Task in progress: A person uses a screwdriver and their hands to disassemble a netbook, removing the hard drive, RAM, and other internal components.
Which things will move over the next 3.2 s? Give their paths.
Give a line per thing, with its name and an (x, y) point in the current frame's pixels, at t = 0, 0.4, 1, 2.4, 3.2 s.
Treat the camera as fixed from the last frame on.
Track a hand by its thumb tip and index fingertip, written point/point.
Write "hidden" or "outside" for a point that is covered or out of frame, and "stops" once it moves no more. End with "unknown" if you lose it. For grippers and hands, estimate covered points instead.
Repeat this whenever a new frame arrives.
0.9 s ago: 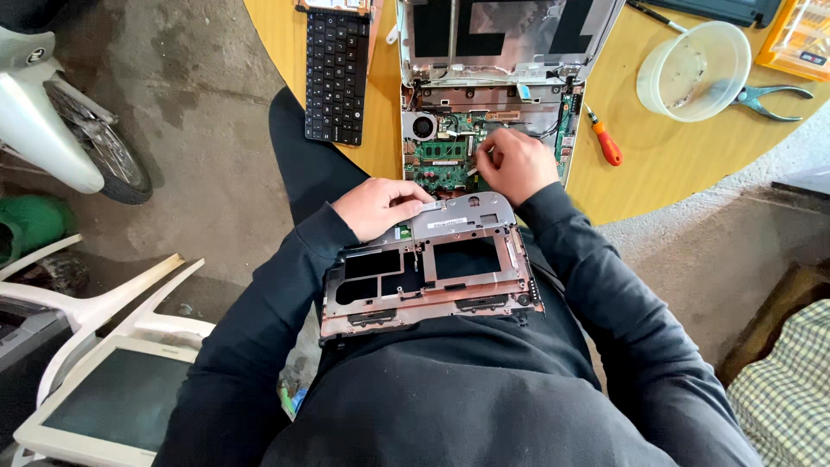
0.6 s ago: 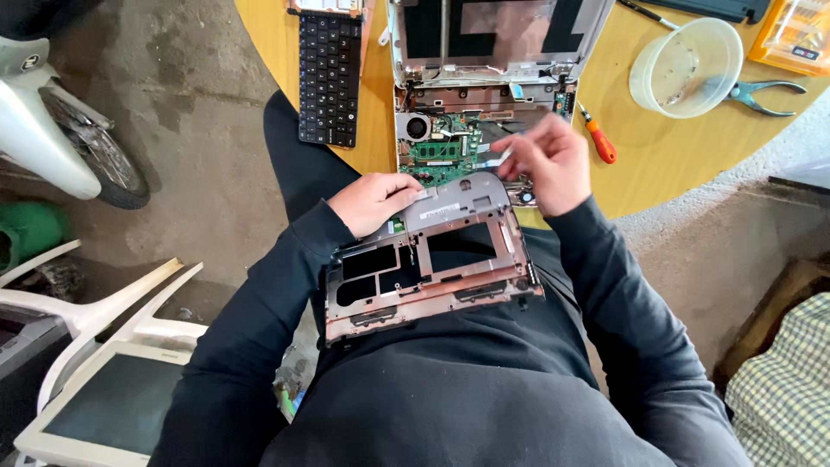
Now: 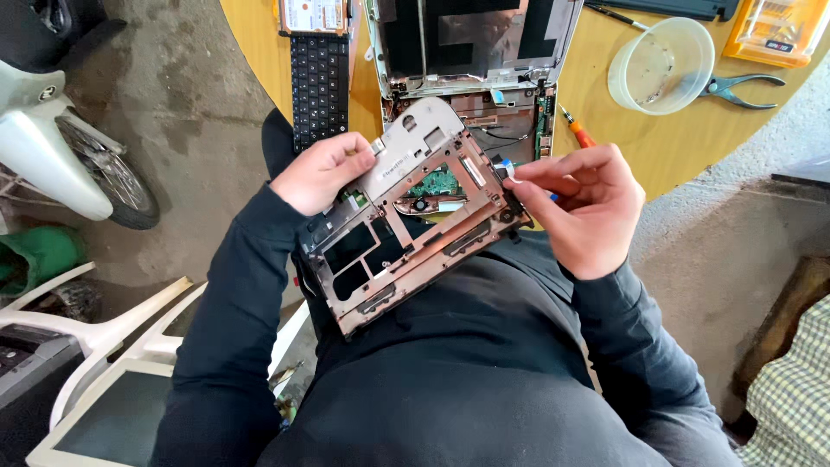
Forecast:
copper and silver netbook palmrest frame: (409, 218) (400, 197) (449, 159) (494, 199) (476, 202)
small white ribbon cable with blue ends: (521, 178) (540, 182) (507, 232) (484, 258) hidden
left hand: (372, 156)/(373, 169) (356, 139)/(357, 152) (365, 123)/(364, 142) (424, 221)/(443, 187) (432, 222)/(431, 193)
right hand: (517, 187)/(557, 173) (535, 191)/(576, 194) (519, 232)/(539, 241) (495, 259)/(515, 261) (513, 249)/(534, 254)

